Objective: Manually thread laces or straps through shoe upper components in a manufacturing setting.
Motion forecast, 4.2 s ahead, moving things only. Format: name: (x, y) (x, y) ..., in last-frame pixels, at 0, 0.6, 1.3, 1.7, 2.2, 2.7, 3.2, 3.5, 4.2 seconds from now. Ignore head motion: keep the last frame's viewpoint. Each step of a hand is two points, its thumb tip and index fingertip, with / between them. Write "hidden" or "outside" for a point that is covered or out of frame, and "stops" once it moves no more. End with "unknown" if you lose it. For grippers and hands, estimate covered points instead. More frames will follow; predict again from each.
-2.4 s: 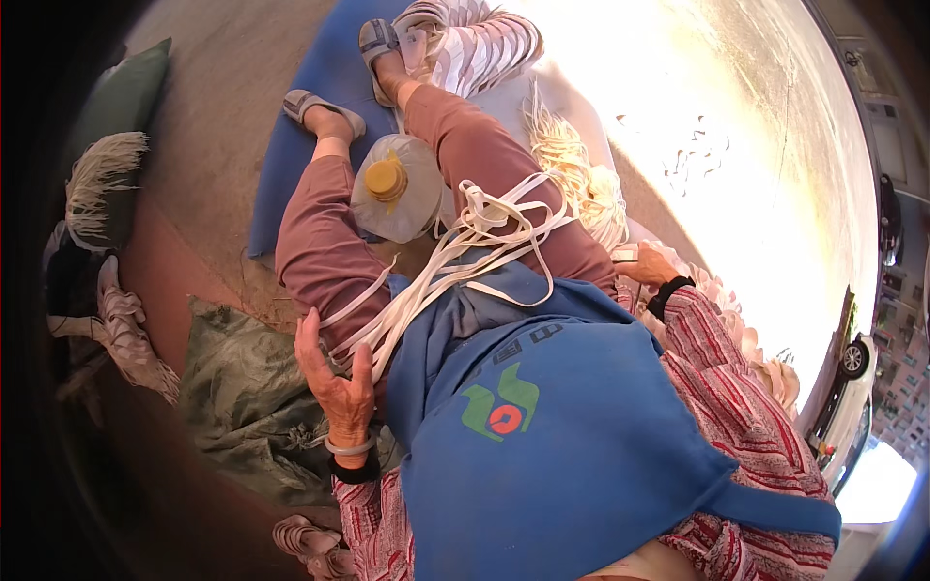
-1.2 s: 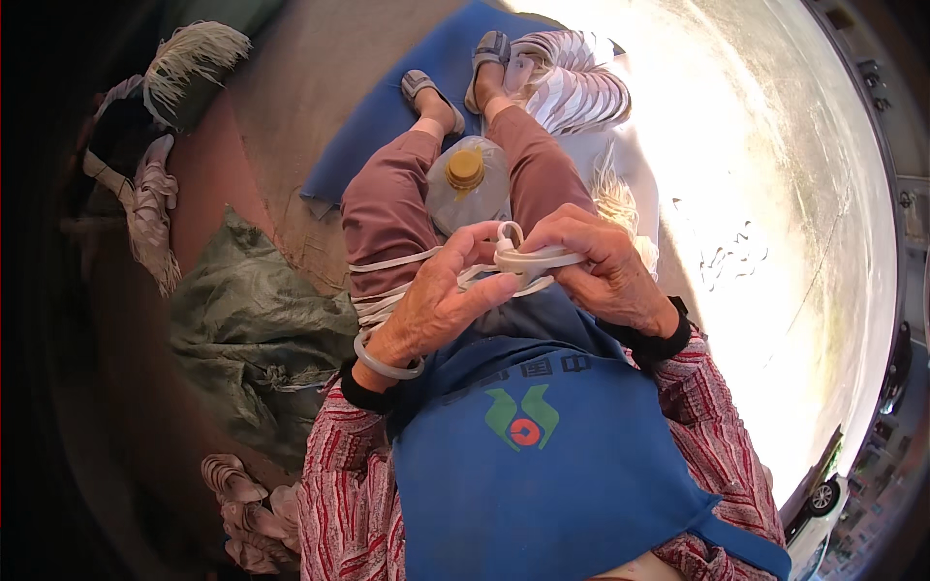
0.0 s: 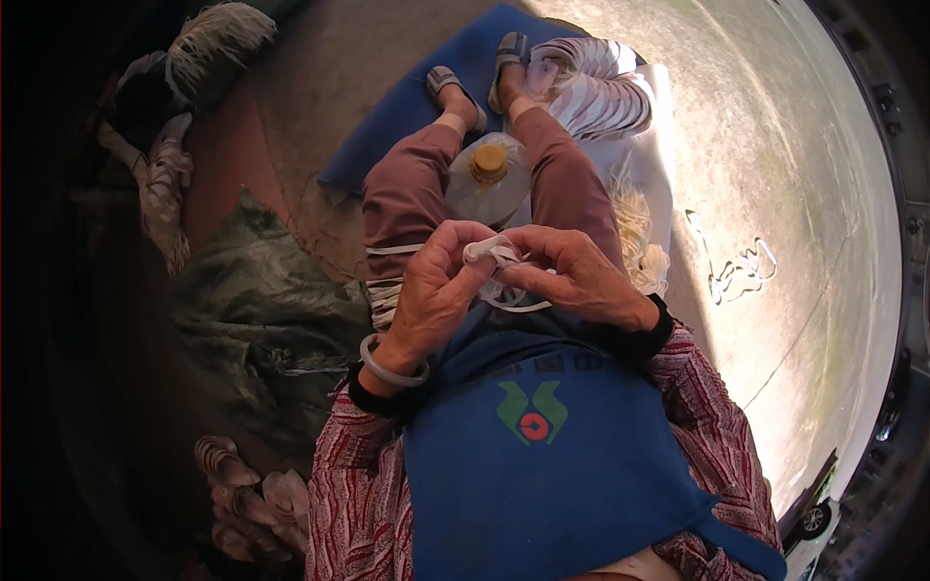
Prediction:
bundle of white shoelaces: (497, 261) (503, 278) (494, 269) (487, 258) (481, 247) (472, 234) (498, 263) (482, 268) (527, 212)
left hand: (491, 256)/(499, 236) (486, 262)/(486, 235) (477, 276)/(479, 248) (432, 231)/(447, 228) (455, 257)/(448, 258) (389, 211)/(410, 225) (234, 285)/(240, 275) (217, 334)/(219, 322) (510, 245)/(517, 266)
right hand: (507, 274)/(492, 252) (507, 255)/(493, 255) (513, 246)/(504, 259) (514, 253)/(492, 245) (525, 202)/(504, 220) (628, 160)/(612, 176) (790, 207)/(785, 187) (743, 215)/(726, 226) (508, 252)/(491, 241)

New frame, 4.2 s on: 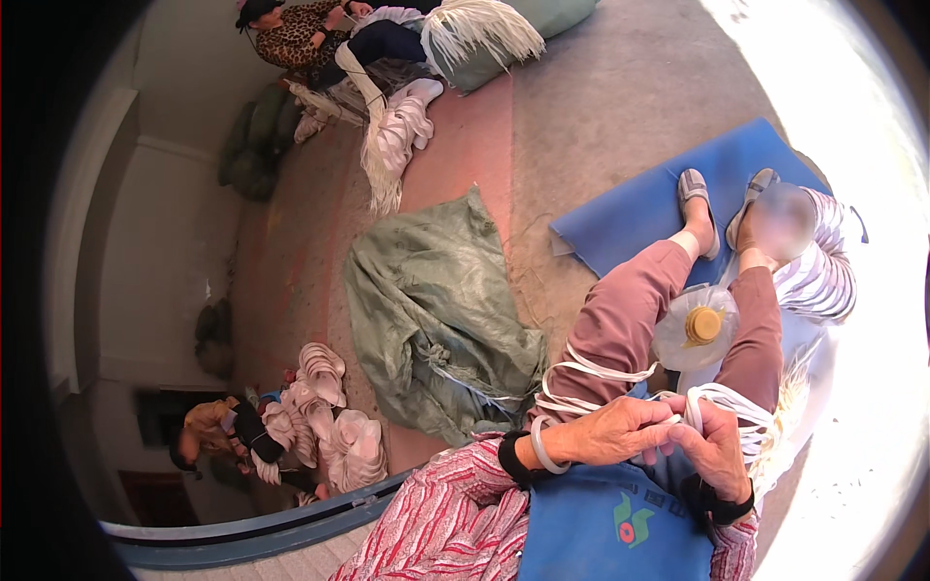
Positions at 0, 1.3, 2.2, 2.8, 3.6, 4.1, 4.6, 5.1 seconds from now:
bundle of white shoelaces: (705, 407) (693, 432) (654, 451) (672, 437) (615, 425) (622, 440) (608, 468) (646, 451)
left hand: (675, 431)/(670, 443) (613, 411)/(598, 402) (341, 343)/(344, 344) (424, 355)/(440, 354) (631, 443)/(649, 443) (588, 440)/(593, 429) (607, 468)/(652, 441) (601, 439)/(608, 429)
right hand: (671, 430)/(665, 408) (789, 447)/(774, 438) (888, 428)/(892, 410) (855, 426)/(857, 394) (594, 471)/(593, 426) (627, 455)/(633, 448) (582, 486)/(580, 481) (664, 502)/(656, 496)

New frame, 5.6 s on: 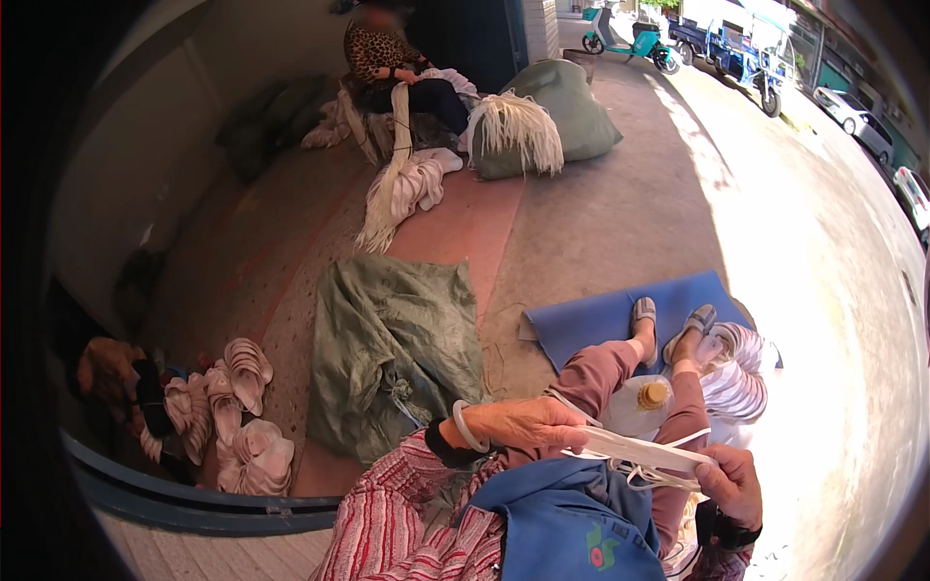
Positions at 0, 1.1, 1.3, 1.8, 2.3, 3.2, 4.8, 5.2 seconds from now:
bundle of white shoelaces: (639, 453) (646, 390) (652, 396) (662, 396) (648, 403) (602, 456) (625, 443) (629, 440)
left hand: (586, 441)/(574, 454) (509, 324)/(504, 322) (529, 346)/(526, 342) (536, 331)/(530, 343) (554, 322)/(553, 316) (601, 505)/(611, 471) (605, 432)/(612, 443) (603, 429)/(618, 426)
right hand: (700, 467)/(689, 469) (767, 453)/(767, 457) (786, 466)/(788, 472) (809, 478)/(804, 496) (796, 517)/(783, 528) (625, 419)/(578, 428) (638, 422)/(616, 416) (613, 432)/(602, 419)

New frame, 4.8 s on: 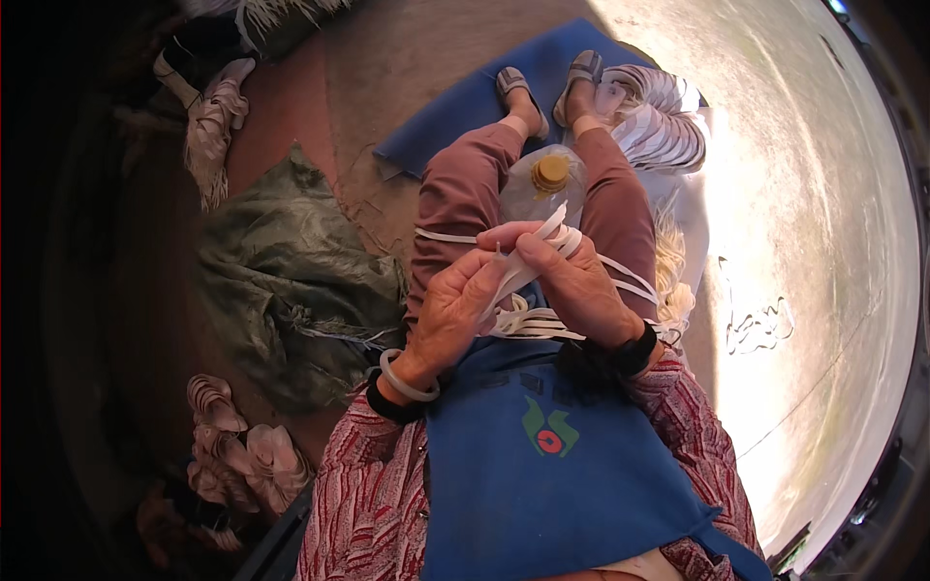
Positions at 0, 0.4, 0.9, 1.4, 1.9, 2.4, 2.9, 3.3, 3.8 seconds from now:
bundle of white shoelaces: (526, 269) (533, 259) (540, 263) (526, 279) (521, 284) (534, 272) (520, 273) (504, 281) (506, 275)
left hand: (490, 265)/(512, 272) (488, 259)/(511, 243) (490, 259)/(514, 250) (472, 309)/(479, 324) (471, 247)/(499, 241) (496, 266)/(524, 257) (475, 245)/(497, 258) (484, 237)/(513, 248) (501, 258)/(518, 253)
right hand: (527, 234)/(494, 237) (499, 263)/(477, 248) (506, 259)/(488, 242) (567, 213)/(531, 222) (501, 259)/(479, 230) (513, 252)/(483, 236) (492, 293)/(486, 287) (485, 333)/(482, 318) (496, 322)/(489, 319)

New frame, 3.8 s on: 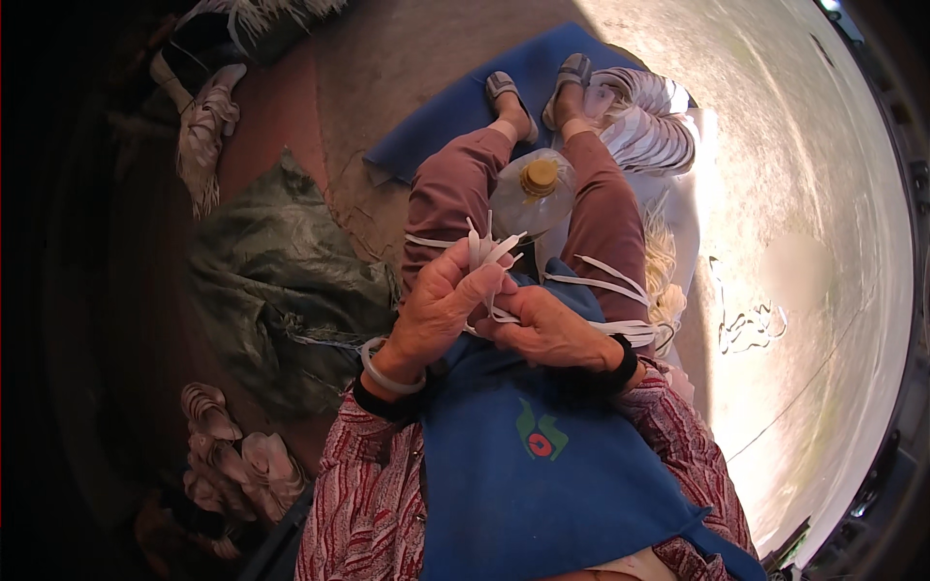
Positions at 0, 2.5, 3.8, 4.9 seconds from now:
bundle of white shoelaces: (494, 279) (436, 280) (500, 285) (428, 294)
left hand: (488, 262)/(505, 257) (419, 252)/(457, 249) (481, 255)/(499, 261) (204, 255)/(211, 254)
right hand: (485, 326)/(478, 323) (445, 264)/(440, 284) (497, 258)/(487, 244) (559, 292)/(548, 292)

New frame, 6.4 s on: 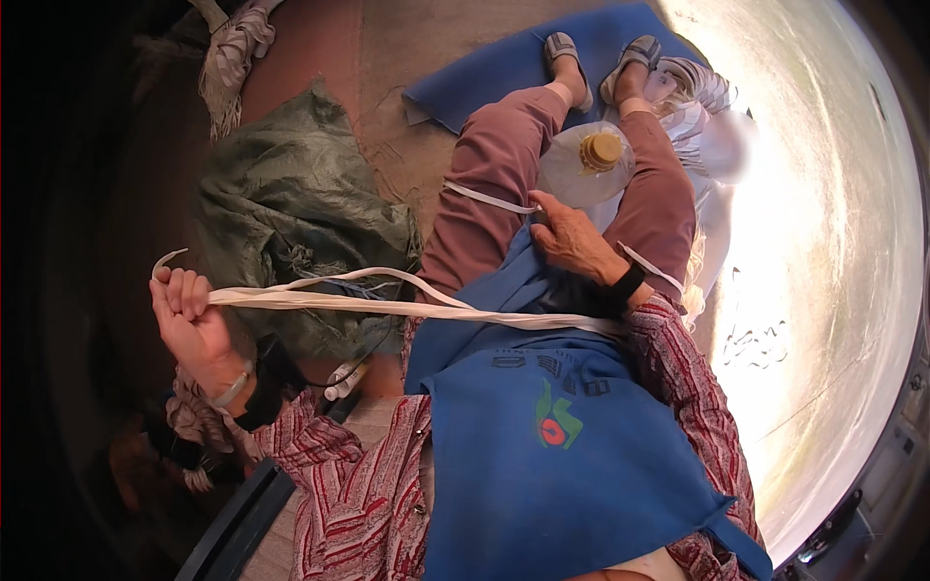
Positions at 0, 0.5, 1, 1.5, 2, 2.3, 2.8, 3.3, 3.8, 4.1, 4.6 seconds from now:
bundle of white shoelaces: (421, 309) (406, 309) (465, 323) (467, 260) (456, 332) (567, 313) (578, 344) (585, 336) stops
single white shoelace: (487, 198) (542, 172) (494, 211) (488, 235) hidden hidden hidden hidden hidden hidden hidden
left hand: (158, 276)/(166, 274) (203, 294)/(210, 287) (454, 211)/(486, 227) (459, 204)/(495, 211) (295, 203)/(326, 217) (158, 233)/(163, 250) (270, 220)/(270, 227) (316, 226)/(319, 238) (498, 166)/(478, 108) (496, 174)/(477, 110) (515, 157)/(486, 94)
right hand: (542, 228)/(535, 201) (702, 152)/(683, 141) (504, 237)/(494, 222) (499, 267)/(509, 236) (441, 346)/(430, 331) (715, 338)/(708, 331) (760, 394)/(757, 400) (714, 344)/(721, 334) (697, 194)/(690, 191) (699, 154)/(718, 161) (696, 137)/(713, 125)

